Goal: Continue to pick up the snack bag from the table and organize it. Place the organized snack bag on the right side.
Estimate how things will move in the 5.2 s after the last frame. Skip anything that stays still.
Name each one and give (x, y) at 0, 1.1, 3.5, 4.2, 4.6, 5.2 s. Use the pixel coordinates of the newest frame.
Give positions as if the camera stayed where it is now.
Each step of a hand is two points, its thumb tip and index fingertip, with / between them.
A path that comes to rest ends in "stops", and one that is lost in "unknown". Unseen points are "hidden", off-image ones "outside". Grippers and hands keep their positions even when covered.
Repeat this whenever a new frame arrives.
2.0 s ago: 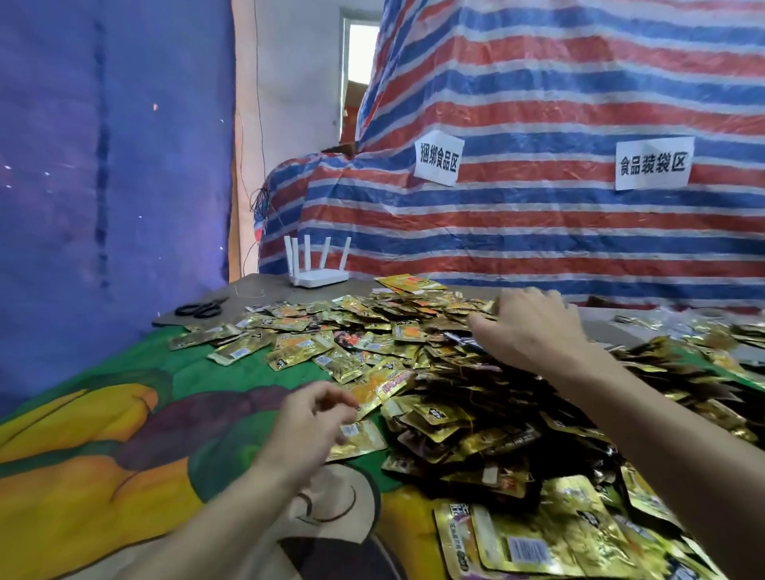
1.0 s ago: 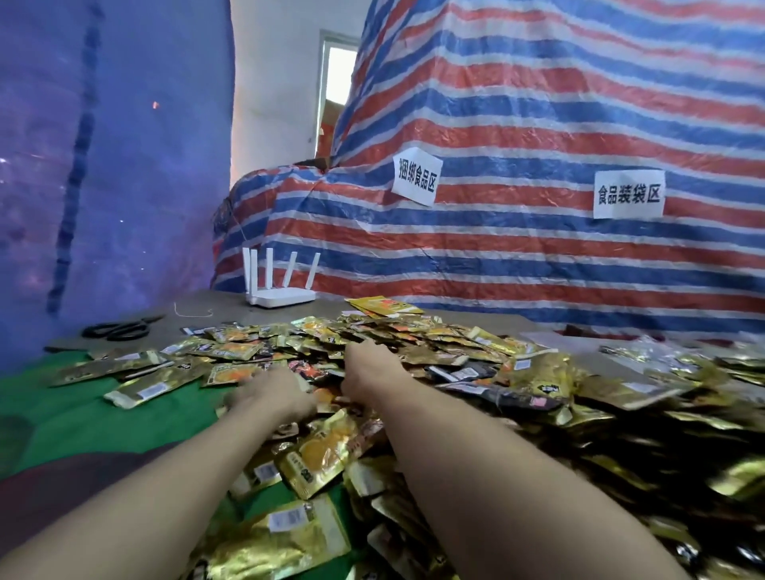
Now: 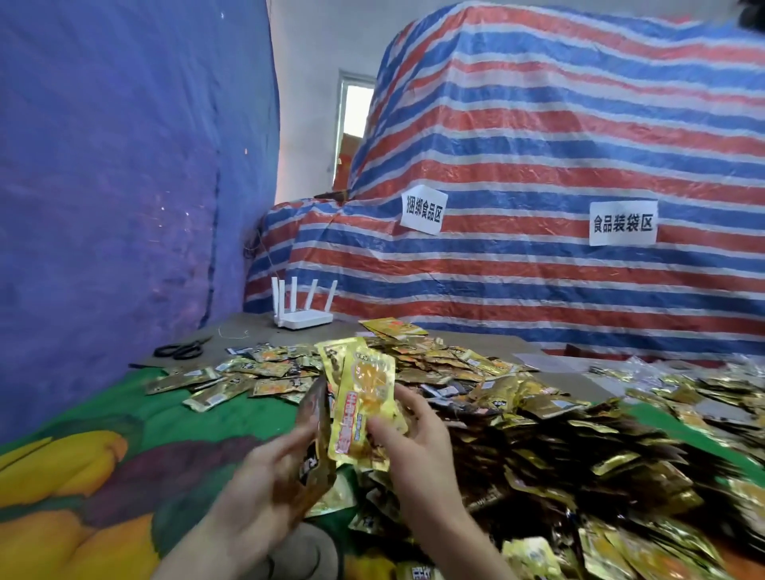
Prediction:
stack of gold snack bags: (356, 407) (353, 468) (348, 534) (326, 511) (302, 505) (298, 515)
thin yellow rubber band: hidden hidden hidden (365, 467) (355, 467) (343, 486)
left hand: (320, 426)/(341, 420) (309, 450)/(324, 459) (381, 521)/(386, 503) (351, 490)/(369, 477) (326, 474)/(354, 441) (332, 480)/(366, 452)
right hand: (369, 418)/(382, 385) (348, 490)/(356, 442) outside (356, 446)/(358, 429) (367, 480)/(360, 456) (350, 486)/(342, 492)

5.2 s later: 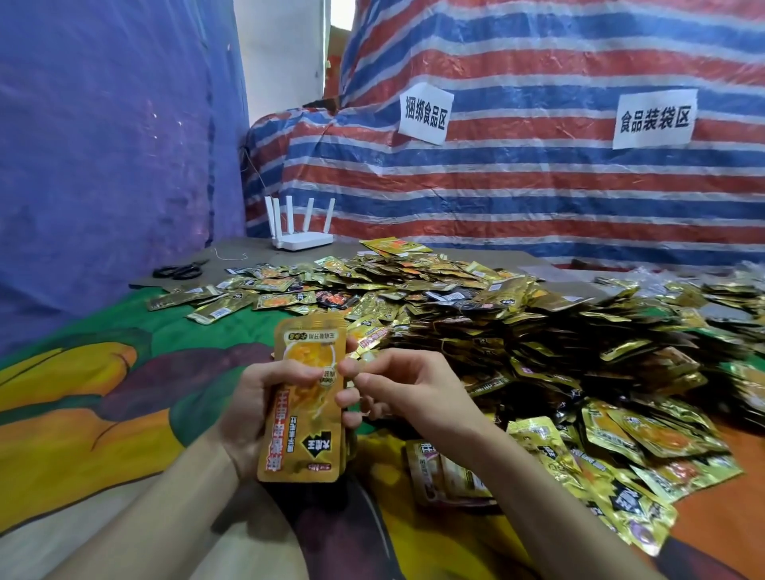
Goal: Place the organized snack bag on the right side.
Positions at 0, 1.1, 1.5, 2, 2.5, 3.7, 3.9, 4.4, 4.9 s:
stack of gold snack bags: (307, 401) (294, 348) (339, 354) (327, 373) (377, 320) hidden hidden hidden hidden
left hand: (340, 369)/(374, 343) (296, 320)/(323, 316) (335, 331)/(349, 334) (341, 338)/(360, 330) (320, 326)/(364, 341) (308, 316)/(295, 295) (314, 314)/(297, 288) (269, 289)/(276, 279) (198, 291)/(211, 293)
right hand: (359, 376)/(352, 382) (315, 395)/(339, 332) (322, 402)/(356, 328) (339, 387)/(342, 346) (358, 340)/(386, 287) (330, 322)/(340, 291) (328, 334)/(337, 299) (326, 305)/(324, 296) (331, 259)/(328, 267)

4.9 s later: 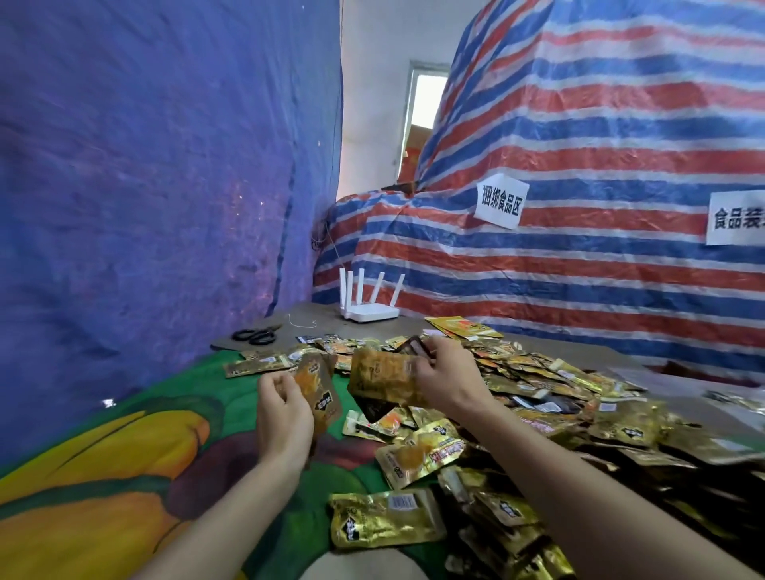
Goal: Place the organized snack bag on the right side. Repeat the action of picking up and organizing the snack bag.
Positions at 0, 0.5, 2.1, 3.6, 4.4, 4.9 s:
stack of gold snack bags: (380, 377) (401, 470) (398, 475) (442, 481) (441, 517) (422, 519)
thin yellow rubber band: hidden hidden hidden hidden (621, 535) (487, 509)
left hand: (281, 375)/(292, 377) (385, 433)/(363, 440) (426, 551)/(410, 465) (528, 573)/(485, 500) outside/(534, 540) outside/(477, 537)
right hand: (420, 355)/(415, 363) (437, 428)/(436, 439) (427, 454)/(412, 451) outside (631, 524)/(626, 501) (496, 508)/(496, 484)

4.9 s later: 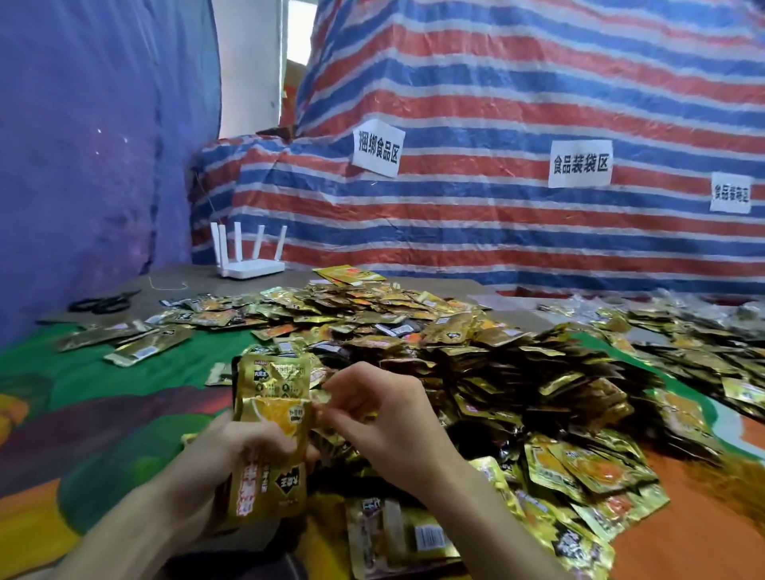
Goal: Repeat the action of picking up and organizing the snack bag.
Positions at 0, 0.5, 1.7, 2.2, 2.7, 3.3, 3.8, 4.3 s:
stack of gold snack bags: (270, 437) (241, 431) (270, 393) (281, 400) (346, 402) (468, 496) (471, 488) (471, 488)
left hand: (298, 485)/(310, 436) (258, 404)/(295, 375) unknown
right hand: (325, 409)/(325, 390) (358, 414)/(349, 421) (274, 458)/(305, 378) (287, 442)/(304, 381) (363, 416)/(362, 365) (472, 477)/(476, 415) (390, 303)/(371, 301) (404, 338)/(386, 320)

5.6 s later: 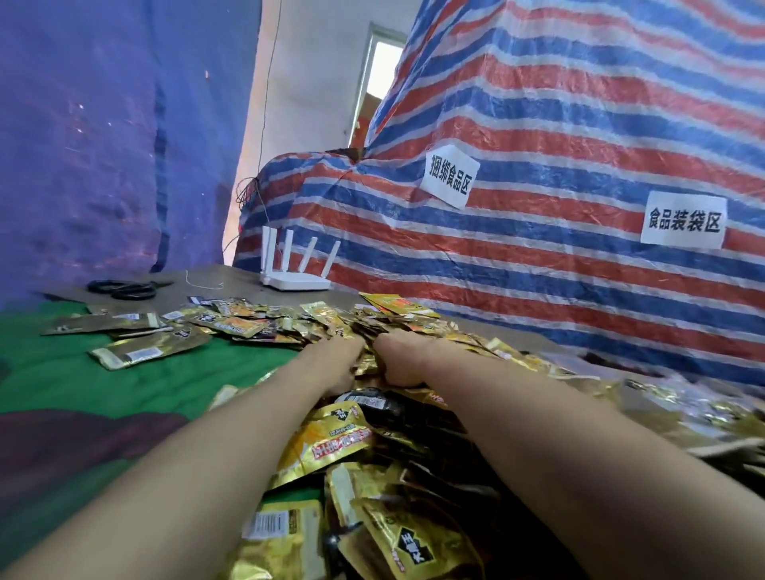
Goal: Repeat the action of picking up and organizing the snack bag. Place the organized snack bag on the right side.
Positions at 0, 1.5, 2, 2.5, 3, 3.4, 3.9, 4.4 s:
stack of gold snack bags: (366, 356) (179, 475) (77, 563) (117, 544) (315, 475) (263, 487) (297, 546) outside
left hand: (344, 369)/(353, 356) (87, 257)/(95, 277) (67, 281)/(110, 305) (92, 260)/(184, 299) (308, 488)/(287, 434) (237, 476)/(247, 402) outside/(330, 452) outside
right hand: (385, 374)/(383, 361) (311, 393)/(260, 376) (249, 519)/(175, 490) (104, 537)/(77, 550) (371, 437)/(297, 454) (343, 514)/(301, 342) (340, 464)/(330, 410) (381, 486)/(342, 464)

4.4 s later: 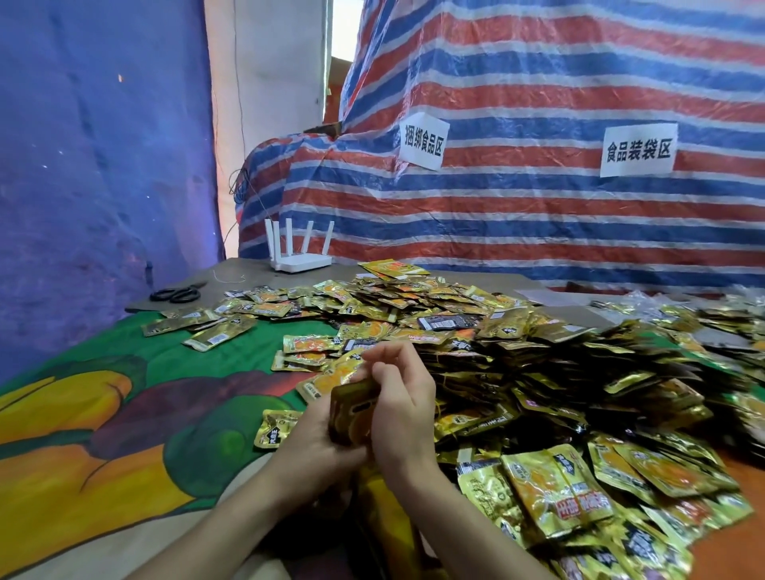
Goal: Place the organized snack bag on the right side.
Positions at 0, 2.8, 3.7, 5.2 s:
stack of gold snack bags: (354, 413) (306, 423) (315, 434) (315, 432)
thin yellow rubber band: hidden (559, 350) (361, 407) (363, 403)
left hand: (390, 447)/(389, 408) (333, 420)/(333, 400) (338, 440)/(360, 405) (334, 435)/(367, 406)
right hand: (375, 365)/(359, 360) (587, 355)/(560, 334) (376, 405)/(364, 392) (368, 397)/(366, 397)

